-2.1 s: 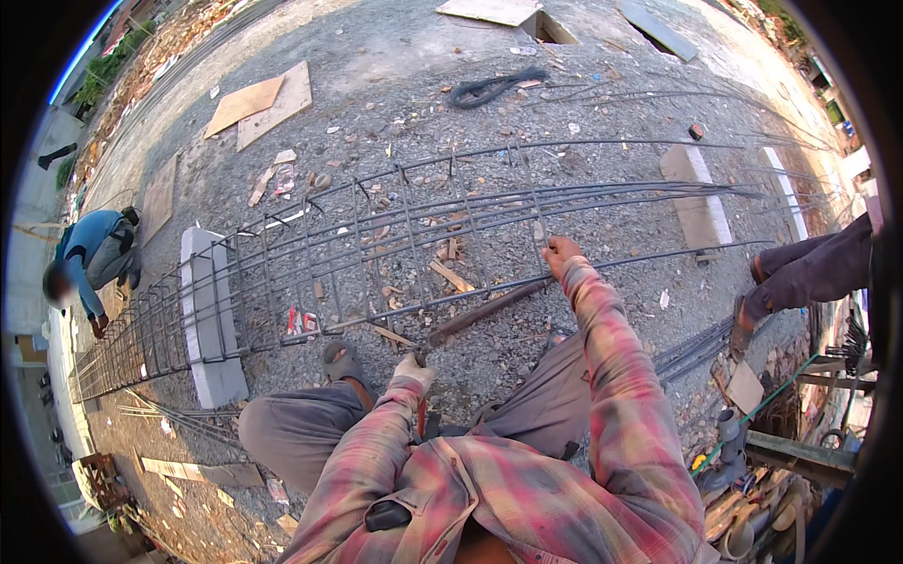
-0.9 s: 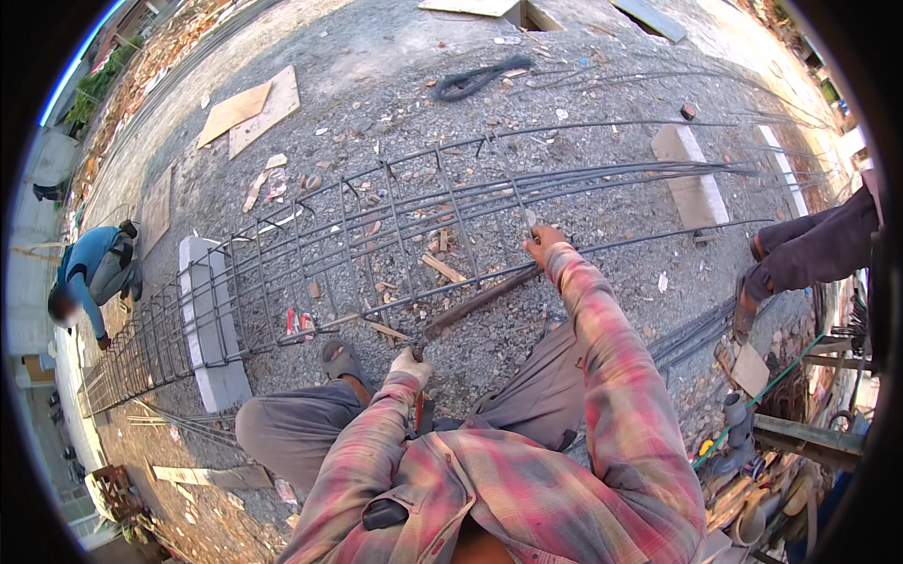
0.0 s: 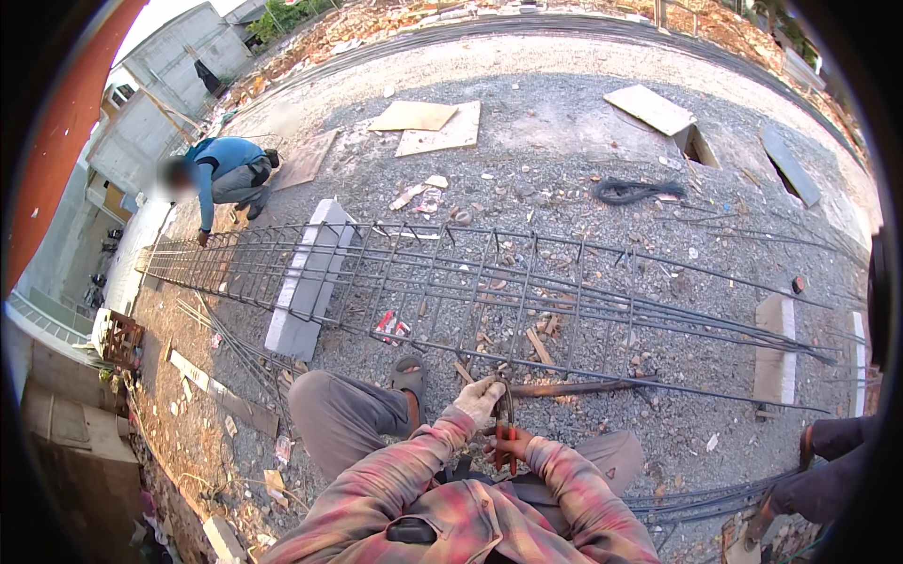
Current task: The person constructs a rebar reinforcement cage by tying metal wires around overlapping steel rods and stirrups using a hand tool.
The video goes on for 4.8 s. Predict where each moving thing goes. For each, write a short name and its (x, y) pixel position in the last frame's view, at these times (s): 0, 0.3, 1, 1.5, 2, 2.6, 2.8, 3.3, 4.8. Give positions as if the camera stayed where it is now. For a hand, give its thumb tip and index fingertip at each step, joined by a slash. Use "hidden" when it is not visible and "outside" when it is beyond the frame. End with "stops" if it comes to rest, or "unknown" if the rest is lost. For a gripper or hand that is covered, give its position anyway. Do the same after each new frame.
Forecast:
red-handled tying pliers: (505, 423) (492, 428) (514, 441) (499, 430) (467, 422) (442, 408) stops
left hand: (500, 388)/(500, 383) (484, 392)/(480, 389) (500, 450)/(505, 443) (353, 354)/(339, 334) (344, 365)/(338, 358) (312, 432)/(316, 439) (294, 432)/(290, 435) (284, 444)/(281, 442) (270, 340)/(268, 333)
right hand: (490, 445)/(485, 434) (484, 447)/(479, 432) (520, 443)/(528, 446) (519, 440)/(533, 444) (510, 435)/(510, 423) (489, 420)/(490, 406) (491, 412)/(494, 405) (485, 412)/(492, 404) (485, 406)/(492, 403)

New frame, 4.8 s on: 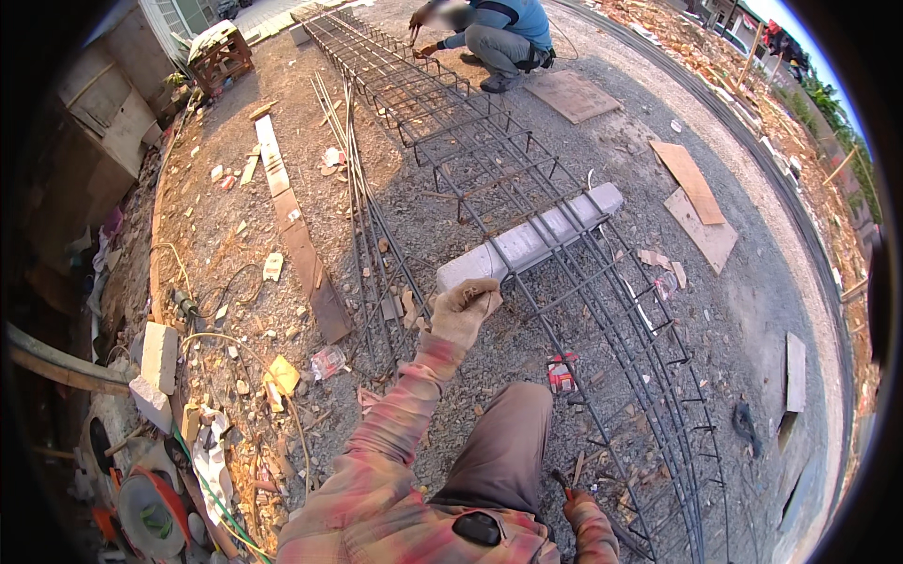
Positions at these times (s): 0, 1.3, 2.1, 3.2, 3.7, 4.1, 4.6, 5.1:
red-handled tying pliers: (566, 488) (564, 525) hidden outside stops
thin piece of tie wire: (488, 290) (614, 501) (609, 546) (627, 531) (627, 529) (633, 525) stops
left hand: (494, 300)/(497, 286) (605, 521)/(607, 509) (609, 557)/(604, 551) (555, 544)/(570, 525) (588, 546)/(593, 542) (611, 523)/(616, 521) (630, 526)/(629, 521) (631, 528)/(628, 523)
right hand: (569, 497)/(570, 494) (558, 526)/(557, 522) (627, 535)/(612, 532) (637, 530)/(626, 531) (628, 532)/(627, 531) (636, 530)/(649, 518) stops

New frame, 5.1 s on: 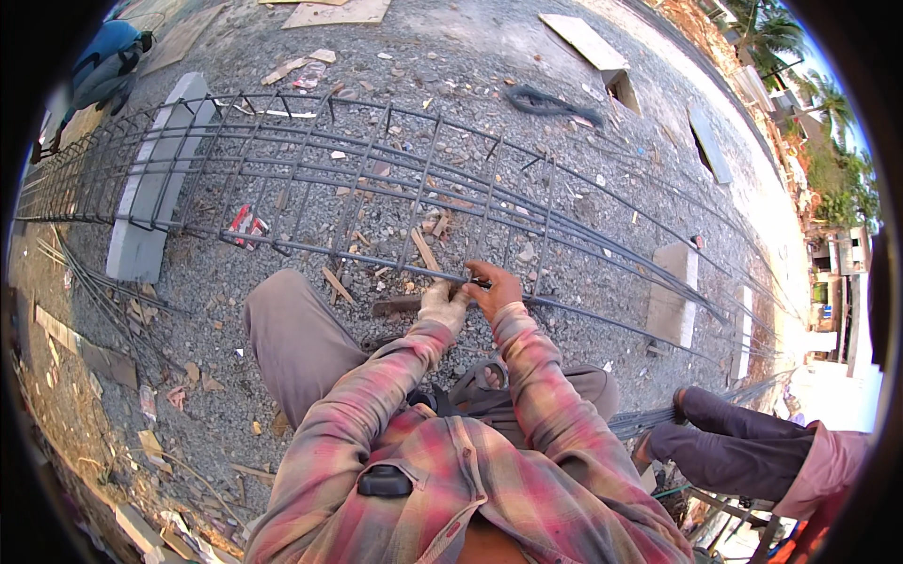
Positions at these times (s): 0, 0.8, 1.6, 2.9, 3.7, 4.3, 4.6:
right hand: (467, 289)/(470, 264) (473, 254)/(476, 250) (483, 311)/(482, 307) (476, 278)/(469, 274) (464, 266)/(465, 266) (464, 286)/(465, 285) (461, 297)/(463, 290)

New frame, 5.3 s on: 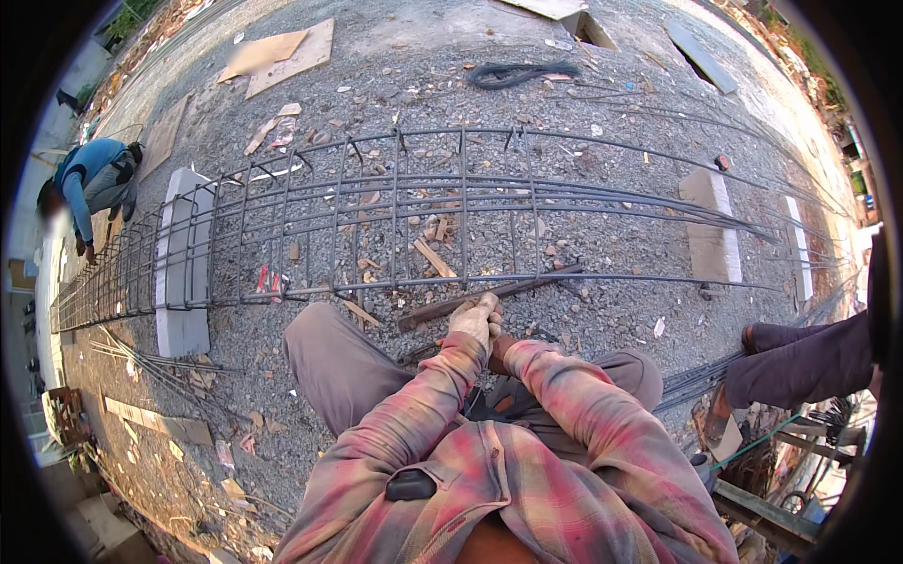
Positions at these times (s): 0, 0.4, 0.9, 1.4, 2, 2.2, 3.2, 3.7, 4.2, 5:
red-handled tying pliers: (463, 341) (465, 340) (468, 363) (470, 388) (500, 340) (492, 339) (466, 353) (482, 353) (468, 344) (479, 351)
left hand: (493, 296)/(494, 300) (455, 293)/(459, 292) (469, 307)/(479, 296) (468, 305)/(479, 295) (469, 306)/(480, 297) (464, 309)/(471, 298) (499, 311)/(504, 325) (491, 299)/(487, 307) (473, 273)/(475, 279) (492, 305)/(494, 323)
right hand: (469, 345)/(461, 335) (492, 337)/(490, 330) (469, 354)/(462, 325) (470, 395)/(474, 392) (501, 375)/(503, 361) (497, 379)/(498, 361) (492, 351)/(466, 373) (480, 381)/(495, 365) (452, 374)/(453, 370) (465, 389)/(472, 380)

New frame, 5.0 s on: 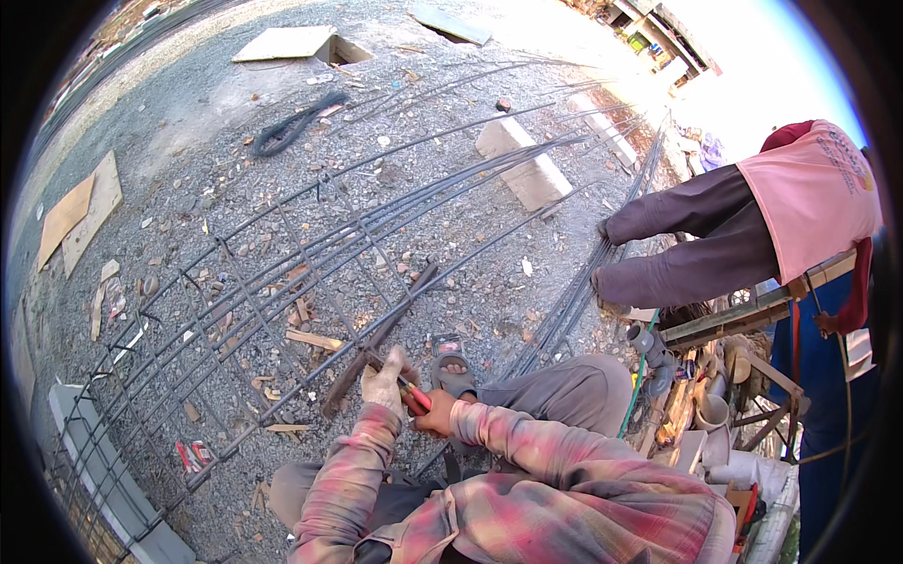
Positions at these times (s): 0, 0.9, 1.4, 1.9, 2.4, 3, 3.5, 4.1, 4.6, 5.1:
red-handled tying pliers: (405, 389) (407, 411) (391, 397) (400, 423) (410, 408) (421, 374) hidden hidden hidden hidden
thin piece of tie wire: hidden hidden hidden hidden (411, 368) (418, 376) (406, 279) (383, 302) (392, 292) (403, 308)
left hand: (388, 346)/(399, 359) (396, 345)/(403, 360) (407, 360)/(406, 365) (414, 362)/(394, 365) (409, 367)/(408, 376) (401, 374)/(400, 379) (400, 339)/(402, 334) (391, 319)/(398, 324) (409, 309)/(410, 320) (404, 308)/(398, 313)
right hand: (418, 426)/(416, 416) (415, 416)/(410, 418) (413, 407)/(403, 416) (411, 414)/(401, 422) (428, 397)/(423, 401) (440, 362)/(438, 367) (412, 279)/(411, 271) (386, 296)/(386, 296) (391, 275)/(388, 276) (429, 306)/(420, 307)

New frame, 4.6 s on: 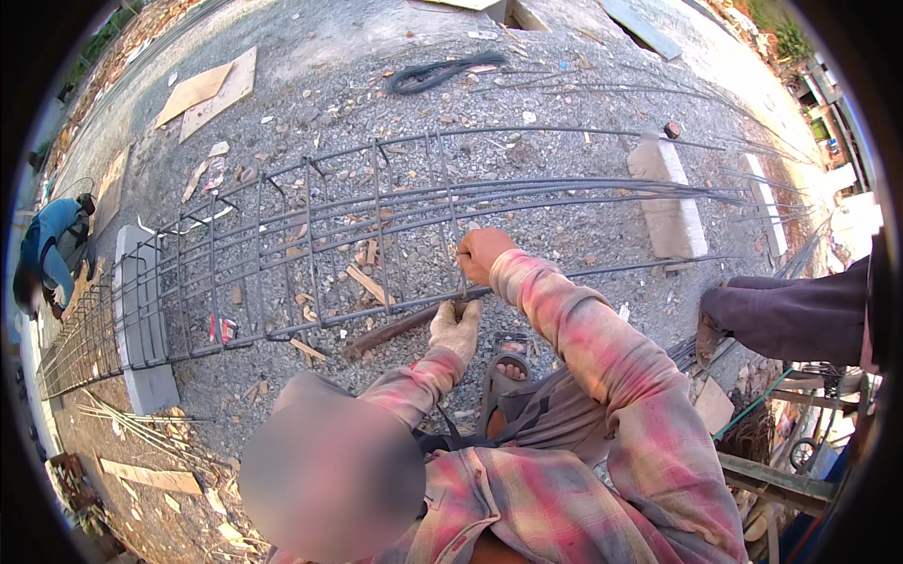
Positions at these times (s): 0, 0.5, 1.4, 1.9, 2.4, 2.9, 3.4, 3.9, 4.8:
thin piece of tie wire: (460, 278) (467, 298) (456, 294) (450, 282) (448, 294) (454, 296) (457, 298) (451, 302) (463, 299)
left hand: (472, 302)/(468, 313) (468, 298)/(462, 300) (459, 296)/(461, 303) (455, 292)/(454, 302) (461, 294)/(457, 299) (463, 295)/(469, 301) (454, 299)/(454, 312) (455, 297)/(456, 305) (459, 301)/(463, 307)
right hand: (465, 260)/(465, 259) (493, 309)/(485, 306) (471, 297)/(470, 290) (452, 270)/(452, 269) (463, 295)/(463, 288) (460, 306)/(461, 300) (455, 311)/(457, 307) (445, 309)/(441, 309) (461, 307)/(459, 299)

